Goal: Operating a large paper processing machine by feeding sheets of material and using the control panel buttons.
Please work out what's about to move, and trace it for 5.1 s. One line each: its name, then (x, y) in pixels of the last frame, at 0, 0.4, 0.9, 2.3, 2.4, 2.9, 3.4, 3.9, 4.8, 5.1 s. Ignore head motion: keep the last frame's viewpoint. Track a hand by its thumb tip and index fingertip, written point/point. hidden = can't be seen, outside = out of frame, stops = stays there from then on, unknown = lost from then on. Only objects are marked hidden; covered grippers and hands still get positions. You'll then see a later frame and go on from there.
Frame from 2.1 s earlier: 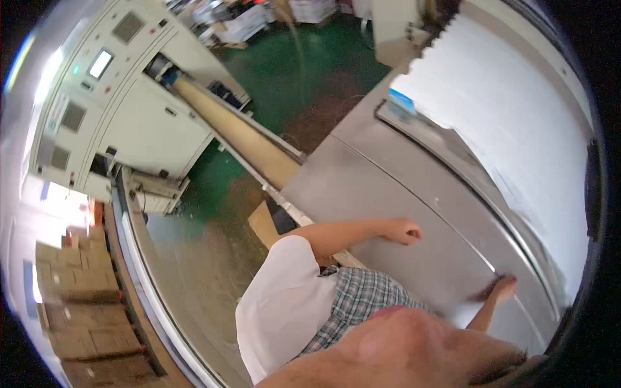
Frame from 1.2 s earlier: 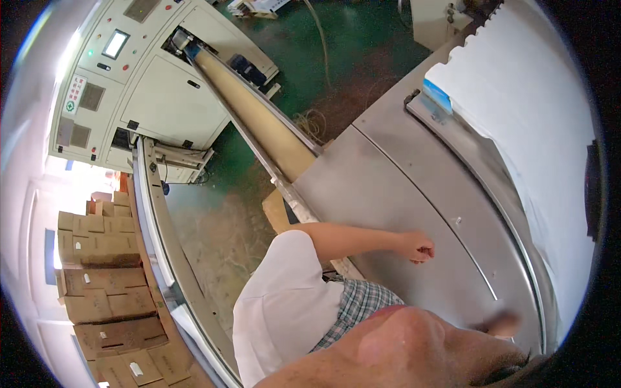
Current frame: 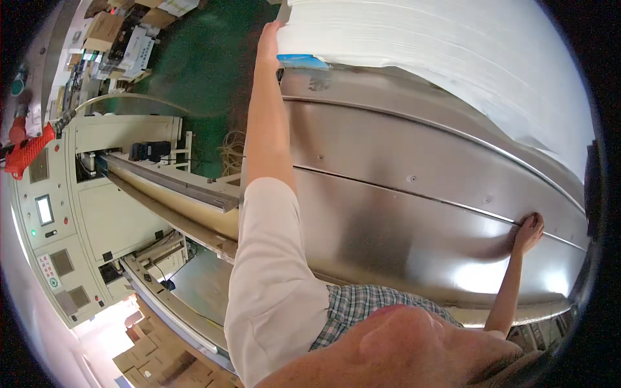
long stack of white folded tissue paper: (437, 60) (439, 68) (454, 78) (500, 114) (511, 115) (517, 128) (541, 133) (524, 208) (465, 258) (466, 238)
left hand: (274, 23)/(282, 26) (273, 35)/(280, 37) (384, 72)/(373, 31) (335, 89)/(337, 46) (325, 89)/(326, 48) (315, 76)/(314, 50) (314, 55)/(303, 31) (284, 151)/(270, 121) (281, 218)/(285, 193) (328, 190)/(338, 177)
right hand: (533, 216)/(538, 214) (531, 213)/(537, 210) (532, 212)/(537, 210) (558, 164)/(559, 128) (569, 179)/(570, 139) unknown

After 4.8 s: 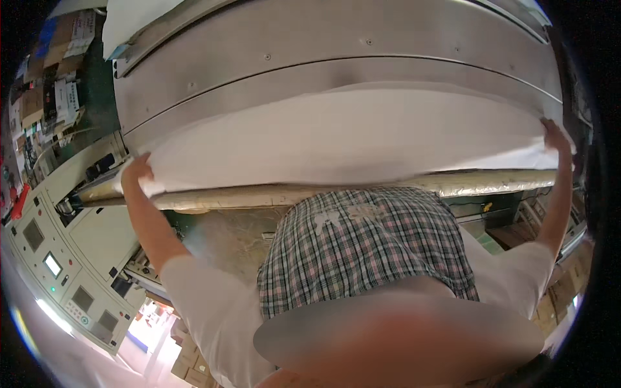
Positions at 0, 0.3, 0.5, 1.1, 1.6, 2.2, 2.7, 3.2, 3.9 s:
long stack of white folded tissue paper: (359, 136) (360, 115) (341, 111) (287, 135) (228, 144) (219, 140) (207, 151) (219, 139) (292, 129)
left hand: (151, 173)/(151, 155) (173, 136)/(179, 123) (149, 150)/(149, 138) (281, 174)/(268, 153) (190, 168)/(178, 154) (167, 163)/(155, 152) (127, 165)/(123, 156) (134, 173)/(132, 177) (144, 167)/(144, 167)
right hand: (548, 135)/(542, 118) (562, 114)/(556, 110) (530, 82)/(528, 77) (255, 121)/(259, 99) (211, 166)/(207, 164) (207, 165)/(198, 169) (194, 166)/(180, 164) (192, 173)/(175, 173) (330, 140)/(319, 126)

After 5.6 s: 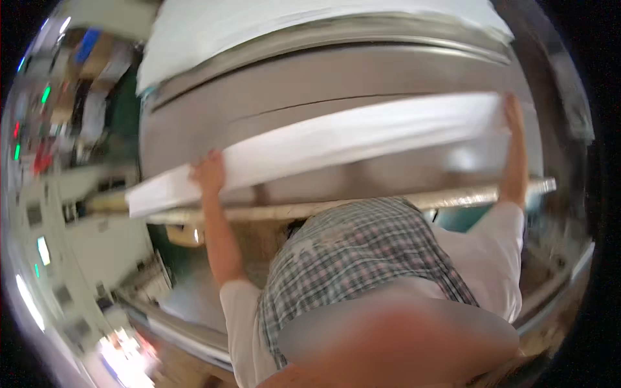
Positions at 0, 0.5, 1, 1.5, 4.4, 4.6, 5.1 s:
long stack of white folded tissue paper: (330, 139) (245, 179) (227, 194) (165, 212) (74, 231) stops
left hand: (215, 159)/(207, 156) (201, 182)/(187, 178) (219, 191)/(204, 182) (227, 195)/(217, 186) (213, 214)/(228, 210) (209, 180)/(223, 176) (162, 125)/(164, 128)
right hand: (502, 94)/(497, 91) (471, 109)/(466, 103) (387, 156)/(374, 143) (279, 173)/(281, 163) unknown

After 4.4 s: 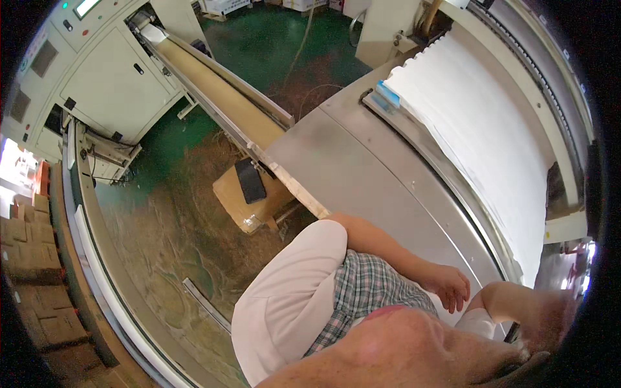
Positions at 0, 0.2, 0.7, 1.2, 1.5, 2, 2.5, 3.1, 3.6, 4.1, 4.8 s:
long stack of white folded tissue paper: (464, 160) (464, 160) (464, 160) (464, 160) (462, 155) (461, 153) (458, 151) (458, 150) (453, 157) (450, 165) (476, 186)
left hand: (463, 294)/(465, 298) (454, 261)/(452, 265) (388, 129)/(387, 133) (386, 88)/(386, 93) (378, 91)/(379, 89) (374, 82)/(373, 79) (382, 82)/(381, 80) (385, 73)/(387, 77) (406, 89)/(398, 88) (422, 140)/(435, 123) (413, 136)/(425, 112)

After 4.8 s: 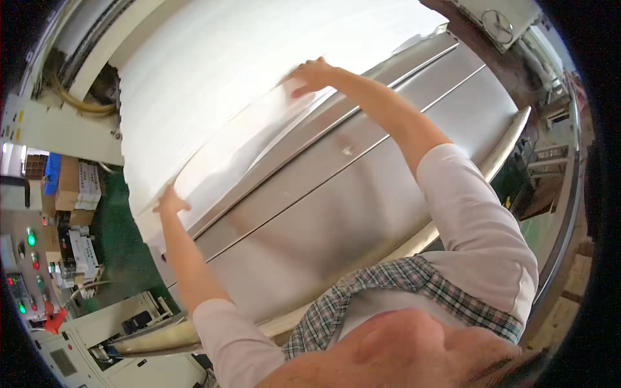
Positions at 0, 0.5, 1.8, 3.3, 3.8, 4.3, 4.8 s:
long stack of white folded tissue paper: (247, 136) (309, 86) (399, 204) (375, 217) (299, 269) (238, 302) (229, 297)
left hand: (191, 210)/(169, 182) (177, 229)/(164, 207) (207, 309)/(192, 298) (363, 236)/(362, 227) (198, 292)/(189, 289) (173, 281)/(169, 273) (179, 301)/(168, 294)
right hand: (294, 98)/(287, 80) (423, 46)/(395, 29) (499, 104)/(492, 89) (399, 172)/(386, 159) (349, 223)/(337, 223) (313, 249)/(300, 247) (282, 266)/(270, 268)

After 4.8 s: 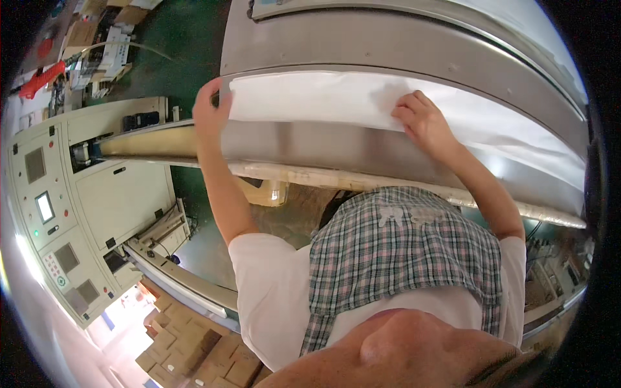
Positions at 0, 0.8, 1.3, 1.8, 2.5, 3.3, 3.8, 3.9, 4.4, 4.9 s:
long stack of white folded tissue paper: (403, 101) (465, 131) (561, 167) (562, 160) (495, 199) (296, 182) (151, 122) stops
left hand: (233, 95)/(223, 81) (238, 112)/(234, 109) (378, 98)/(359, 91) (394, 101)/(372, 95) (388, 145)/(372, 127) (422, 172)/(415, 142) (281, 27)/(273, 22) (250, 9)/(245, 7) outside outside
right hand: (411, 124)/(403, 115) (526, 145)/(528, 130) (580, 164)/(582, 159) (573, 138)/(574, 138) (547, 174)/(539, 155) (420, 147)/(412, 138) (467, 68)/(467, 68) (464, 68)/(465, 68) (466, 76)/(468, 76) (472, 71)/(473, 68)

